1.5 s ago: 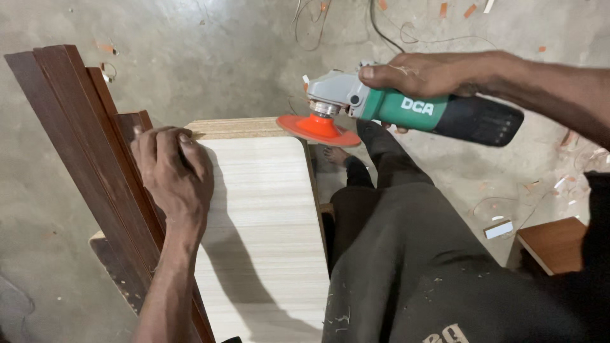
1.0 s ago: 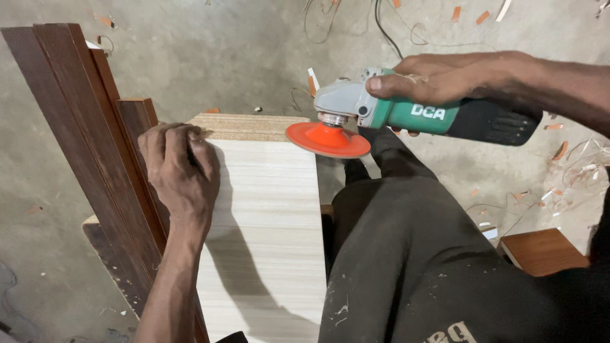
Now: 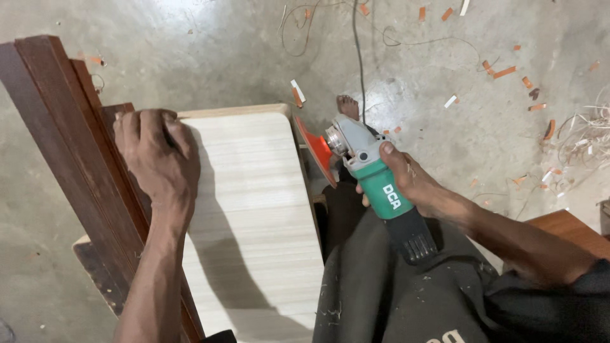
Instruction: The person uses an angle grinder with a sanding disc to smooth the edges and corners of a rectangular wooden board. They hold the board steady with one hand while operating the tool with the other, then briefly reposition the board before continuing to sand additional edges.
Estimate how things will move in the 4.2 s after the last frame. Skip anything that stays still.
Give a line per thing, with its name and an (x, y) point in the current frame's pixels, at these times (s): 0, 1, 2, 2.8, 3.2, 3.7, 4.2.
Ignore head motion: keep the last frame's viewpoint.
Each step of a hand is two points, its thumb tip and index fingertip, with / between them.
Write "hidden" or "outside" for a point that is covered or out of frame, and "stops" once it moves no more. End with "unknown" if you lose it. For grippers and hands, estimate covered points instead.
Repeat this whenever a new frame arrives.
green angle grinder with orange sanding disc: (377, 183) (369, 100) (369, 129) (362, 121) (353, 173) (343, 180) (350, 127)
left hand: (164, 123)/(170, 128) (161, 160)/(162, 146) (150, 150)/(160, 153) (149, 161)/(163, 164) (139, 152)/(157, 153) (129, 150)/(149, 153) (136, 161)/(152, 165)
right hand: (385, 142)/(359, 164) (325, 88)/(354, 104) (354, 103)/(361, 128) (331, 105)/(337, 110) (355, 146)/(343, 170) (347, 157)/(337, 180) (329, 109)/(344, 124)

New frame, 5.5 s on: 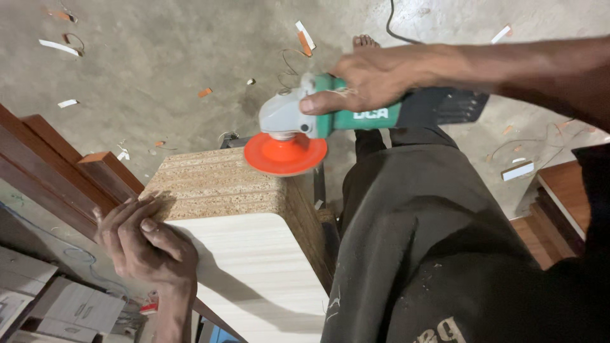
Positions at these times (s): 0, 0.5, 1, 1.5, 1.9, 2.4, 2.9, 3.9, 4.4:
green angle grinder with orange sanding disc: (360, 111) (413, 150) (398, 79) (409, 90) (426, 125) (398, 174) (389, 193) (428, 128) (408, 79)
left hand: (142, 220)/(158, 206) (152, 185)/(165, 178) (160, 167)/(162, 156) (161, 161)/(161, 153) (154, 151)/(155, 142) (149, 139)/(151, 131) (149, 137)/(150, 128) (156, 165)/(141, 152) (162, 189)/(141, 177)
right hand: (312, 113)/(345, 104) (403, 113)/(389, 136) (324, 62)/(363, 75) (350, 67)/(378, 84) (404, 86)/(400, 97) (413, 137)/(376, 146) (411, 160)/(367, 164) (396, 89)/(398, 107) (341, 65)/(384, 84)

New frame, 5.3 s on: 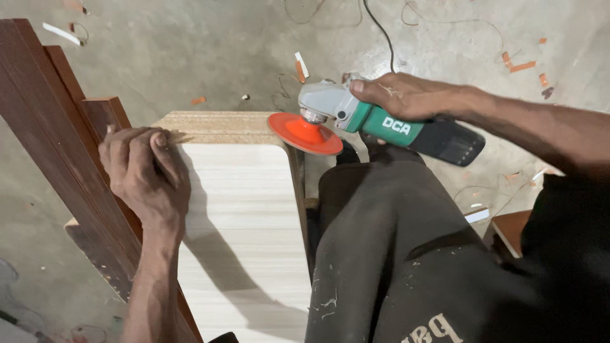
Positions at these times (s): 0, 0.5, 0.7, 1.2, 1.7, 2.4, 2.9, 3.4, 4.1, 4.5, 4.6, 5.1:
green angle grinder with orange sanding disc: (381, 121) (354, 193) (364, 178) (353, 89) (348, 101) (343, 191) (355, 112) (343, 102) (342, 173) (327, 188) (329, 183) (348, 148)
left hand: (154, 137)/(166, 141) (137, 123)/(150, 128) (136, 117)/(148, 125) (140, 142)/(152, 146) (138, 155)/(152, 154) (113, 143)/(133, 147) (113, 158)/(130, 157) (125, 169)/(142, 168) (110, 153)/(128, 152) (96, 158)/(118, 156) (98, 159)/(120, 160) (118, 172)/(136, 170)
right hand: (355, 88)/(361, 118) (370, 161)/(340, 174) (379, 144)/(350, 156) (309, 63)/(336, 82) (303, 88)/(343, 106) (354, 166)/(335, 180) (336, 86)/(352, 107) (298, 97)/(343, 104) (352, 150)/(336, 169) (339, 166)/(333, 187) (341, 161)/(333, 182) (341, 125)/(347, 141)

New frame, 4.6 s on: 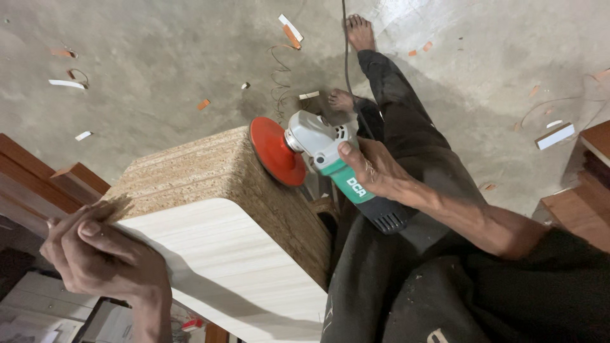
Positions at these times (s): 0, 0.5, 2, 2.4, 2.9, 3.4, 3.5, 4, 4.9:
green angle grinder with orange sanding disc: (341, 171) (350, 127) (361, 137) (349, 193) (361, 116) (333, 80) (338, 85) (376, 151) outside
left hand: (84, 232)/(114, 219) (100, 245)/(128, 228) (85, 243)/(115, 231) (71, 244)/(104, 222) (82, 239)/(115, 225) (99, 242)/(126, 228) (100, 239)/(126, 225) (100, 218)/(126, 207) (272, 162)/(240, 145)
right hand: (345, 147)/(348, 166) (331, 107)/(351, 116) (343, 118)/(344, 114) (351, 171)/(346, 181) (341, 91)/(349, 104) (273, 92)/(339, 79) (283, 94)/(345, 83) (373, 112)/(359, 142) outside

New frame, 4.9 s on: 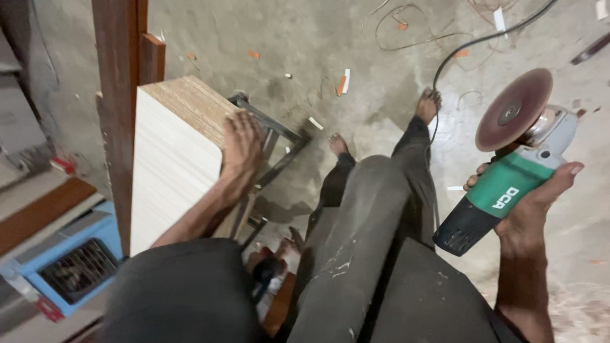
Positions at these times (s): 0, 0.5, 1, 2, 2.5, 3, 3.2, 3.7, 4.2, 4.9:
green angle grinder with orange sanding disc: (507, 181) (579, 149) outside hidden hidden hidden hidden hidden hidden hidden
left hand: (255, 139)/(249, 112) (254, 142)/(246, 117) (262, 150)/(259, 115) outside unknown
right hand: (577, 174)/(504, 156) outside/(573, 125) outside unknown

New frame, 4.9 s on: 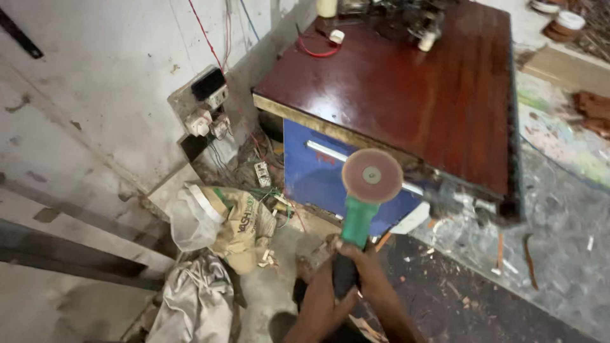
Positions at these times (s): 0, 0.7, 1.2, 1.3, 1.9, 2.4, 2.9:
green angle grinder with orange sanding disc: (359, 217) (349, 102) (337, 47) stops
long red twisted power wire: (210, 46) (210, 46) (210, 46) (186, 31) (190, 128) hidden hidden
white plug adapter: (336, 37) (336, 37) (336, 37) (336, 37) (338, 27) outside outside
short red and black cable: (317, 51) (317, 51) (317, 51) (317, 51) (317, 51) (317, 51) (278, 43)
left hand: (356, 292)/(338, 259) (346, 160)/(335, 141) (215, 29)/(187, 20) outside (201, 94)/(214, 105) (253, 90)/(261, 92) (271, 36)/(267, 35)
right hand: (342, 246)/(344, 235) (341, 129)/(354, 126) (308, 26)/(319, 24) (314, 13)/(328, 11) (323, 8)/(351, 6) outside outside

